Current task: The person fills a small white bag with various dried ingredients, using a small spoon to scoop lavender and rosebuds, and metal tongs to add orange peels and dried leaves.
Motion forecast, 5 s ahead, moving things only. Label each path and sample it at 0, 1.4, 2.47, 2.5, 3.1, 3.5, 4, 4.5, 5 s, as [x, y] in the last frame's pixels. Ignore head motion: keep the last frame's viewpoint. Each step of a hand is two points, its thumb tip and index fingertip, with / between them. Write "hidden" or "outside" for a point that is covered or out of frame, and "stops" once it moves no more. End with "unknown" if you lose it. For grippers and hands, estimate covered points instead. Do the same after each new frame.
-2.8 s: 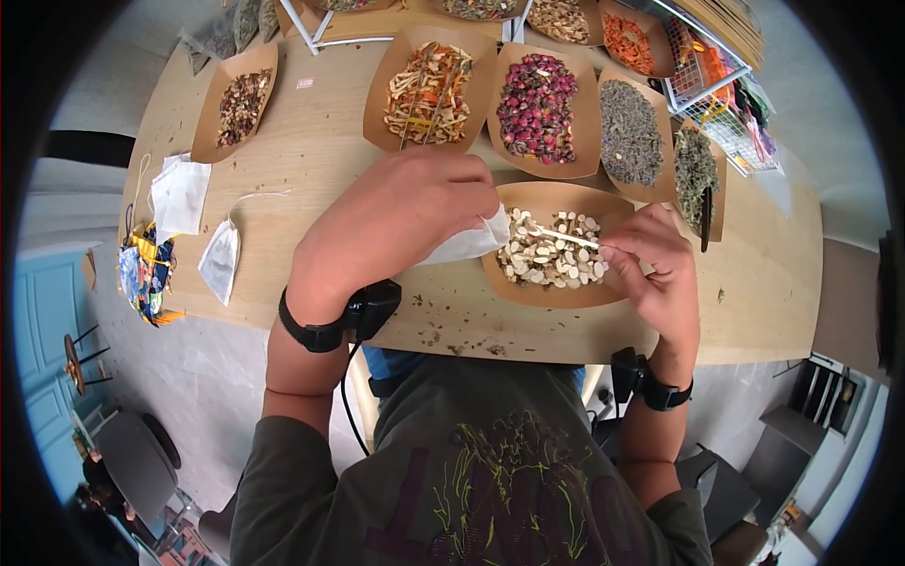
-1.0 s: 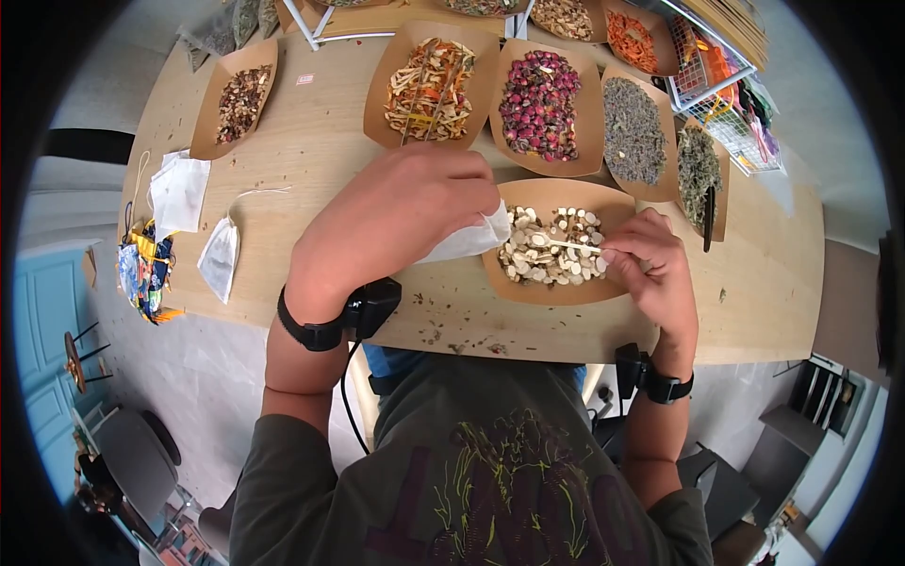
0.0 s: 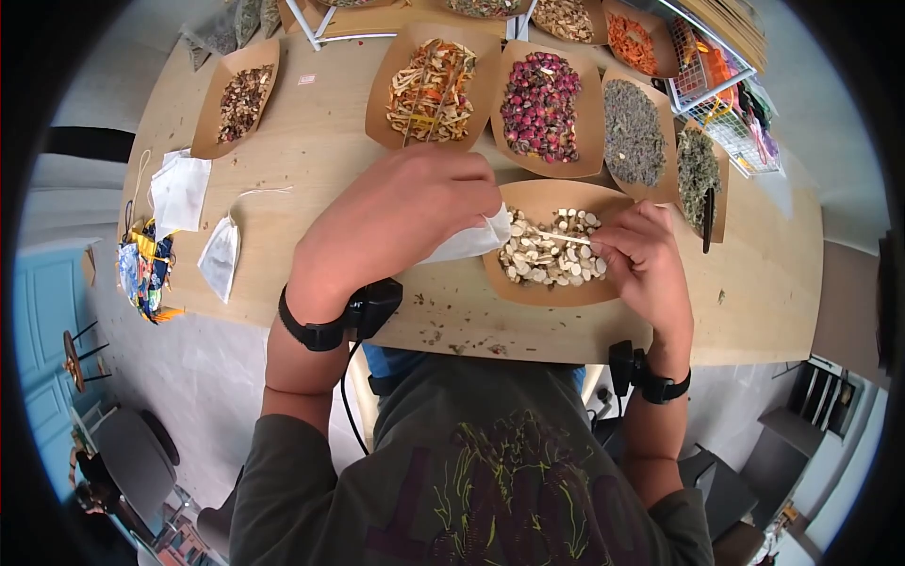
small white spoon: [557, 236] [548, 220] [591, 251] [595, 251] [562, 254] [570, 235] [589, 249] [558, 256] [574, 242]
right hand: [603, 248]/[599, 243] [597, 236]/[592, 229] [631, 275]/[628, 270] [636, 274]/[632, 268] [602, 268]/[599, 265] [611, 255]/[612, 249] [640, 264]/[636, 255] [601, 264]/[596, 258] [609, 252]/[611, 249]

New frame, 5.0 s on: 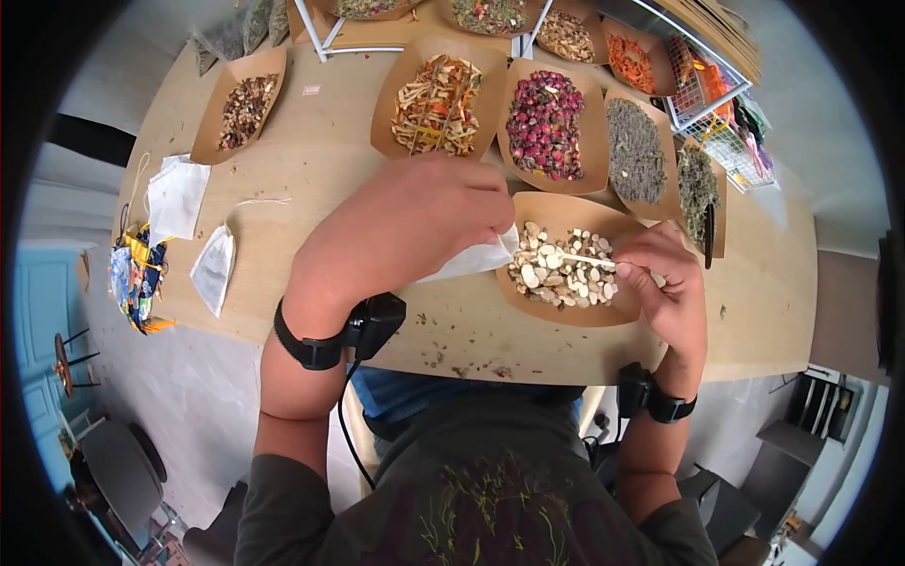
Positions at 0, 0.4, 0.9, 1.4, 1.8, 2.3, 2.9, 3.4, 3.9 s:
small white spoon: [581, 259] [573, 228] [581, 266] [601, 246] [562, 258] [567, 248] [559, 235] [563, 250] [549, 244]
right hand: [616, 269]/[619, 265] [625, 255]/[622, 249] [636, 291]/[631, 281] [649, 260]/[648, 254] [605, 255]/[601, 248] [606, 246]/[609, 242] [609, 238]/[608, 231] [606, 249]/[604, 244] [596, 255]/[594, 241]

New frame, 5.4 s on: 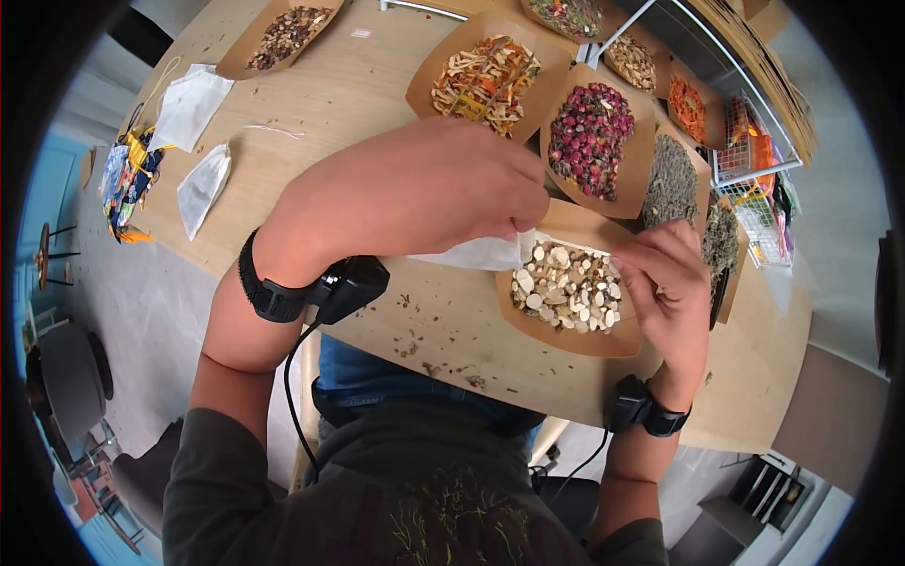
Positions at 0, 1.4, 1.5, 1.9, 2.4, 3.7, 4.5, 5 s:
small white spoon: [575, 248] [572, 282] [565, 286] [574, 282] [583, 254] [572, 284] [587, 277] [574, 288]
left hand: [501, 237]/[506, 215] [505, 233]/[503, 213] [505, 232]/[505, 213] [501, 240]/[502, 221] [497, 252]/[501, 231] stops
right hand: [623, 268]/[624, 255] [617, 293]/[614, 281] [609, 294]/[607, 284] [613, 287]/[615, 282] [625, 276]/[627, 267] [615, 290]/[616, 285] [634, 291]/[635, 283] [613, 294]/[613, 290]

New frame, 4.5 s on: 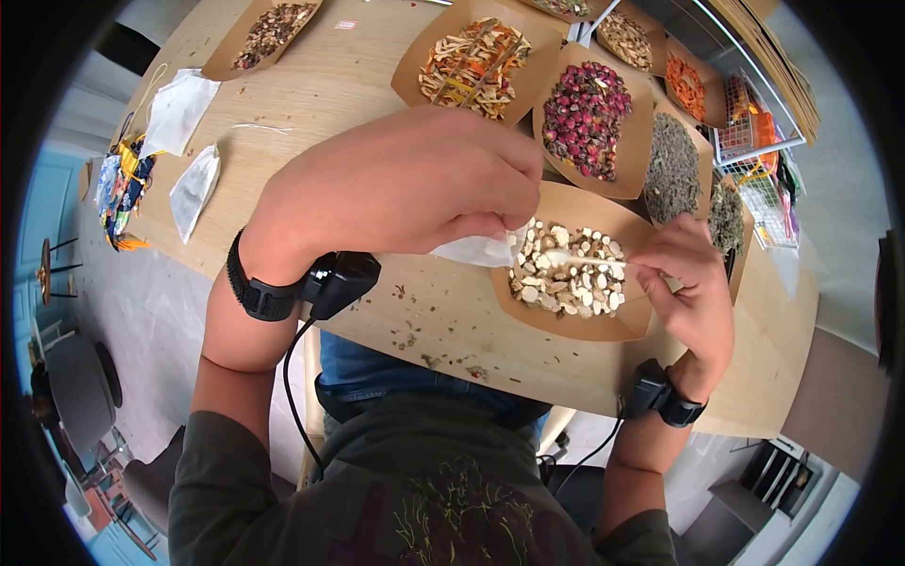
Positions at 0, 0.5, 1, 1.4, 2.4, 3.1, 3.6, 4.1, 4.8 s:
small white spoon: [588, 260] [575, 272] [566, 243] [575, 237] [582, 284] [592, 253] [638, 248] [571, 276] [576, 260]
right hand: [638, 274]/[638, 266] [616, 278]/[615, 273] [610, 259]/[612, 249] [625, 256]/[624, 243] [620, 286]/[627, 283] [638, 272]/[641, 263] [684, 279]/[685, 276] [626, 292]/[623, 284] [625, 279]/[626, 274]

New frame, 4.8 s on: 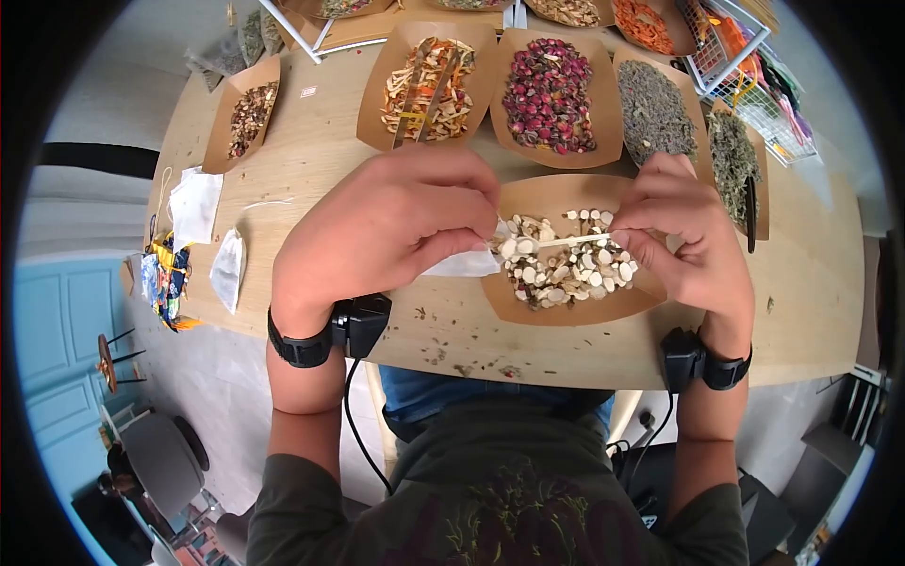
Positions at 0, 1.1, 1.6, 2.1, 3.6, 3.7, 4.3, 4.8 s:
small white spoon: [568, 241] [557, 254] [580, 235] [567, 214] [566, 256] [570, 269] [560, 271] [561, 274]
left hand: [478, 244]/[477, 230] [475, 245]/[477, 229] [472, 241]/[471, 228] [459, 243]/[458, 229] [469, 236]/[470, 225] [468, 234]/[469, 223] [458, 231]/[462, 220] [463, 231]/[455, 222]
right hand: [625, 245]/[622, 240] [611, 252]/[610, 250] [635, 235]/[633, 232] [630, 218]/[627, 210] [625, 260]/[629, 262] [625, 263]/[629, 265] [613, 268]/[606, 263] [611, 269]/[602, 266]

